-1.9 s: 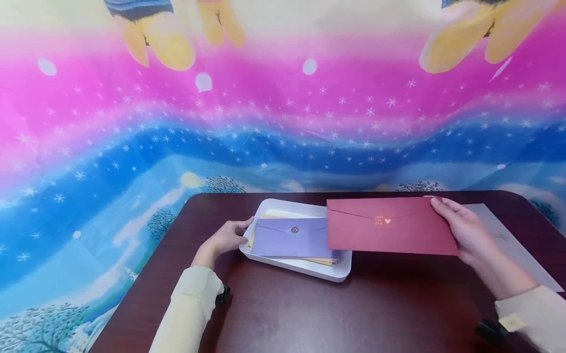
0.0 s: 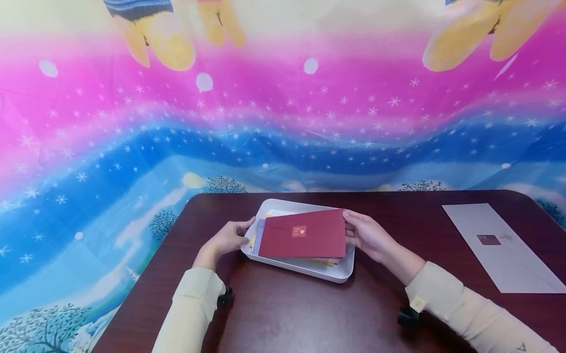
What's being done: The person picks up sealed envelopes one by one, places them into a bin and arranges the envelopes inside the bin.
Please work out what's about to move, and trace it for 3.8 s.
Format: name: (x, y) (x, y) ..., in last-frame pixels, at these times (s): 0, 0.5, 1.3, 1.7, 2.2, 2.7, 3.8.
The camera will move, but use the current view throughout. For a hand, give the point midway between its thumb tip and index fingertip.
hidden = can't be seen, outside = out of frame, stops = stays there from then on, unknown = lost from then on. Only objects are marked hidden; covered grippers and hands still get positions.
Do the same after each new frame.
right hand: (342, 213) (340, 216) (355, 209) (360, 206) (393, 201) (444, 196) (502, 232)

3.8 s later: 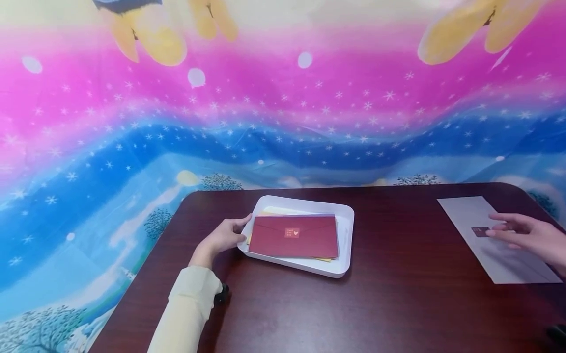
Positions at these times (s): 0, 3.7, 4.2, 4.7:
gray envelope with brown sticker: (486, 237) hidden hidden (370, 214)

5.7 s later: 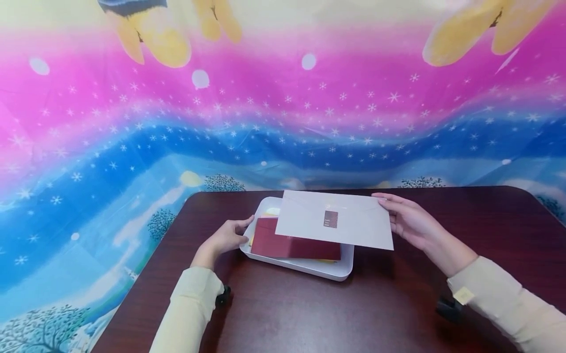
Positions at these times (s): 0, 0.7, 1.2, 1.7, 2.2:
gray envelope with brown sticker: (335, 219) (308, 228) (304, 231) (301, 233) (299, 235)
right hand: (379, 199) (348, 203) (343, 205) stops

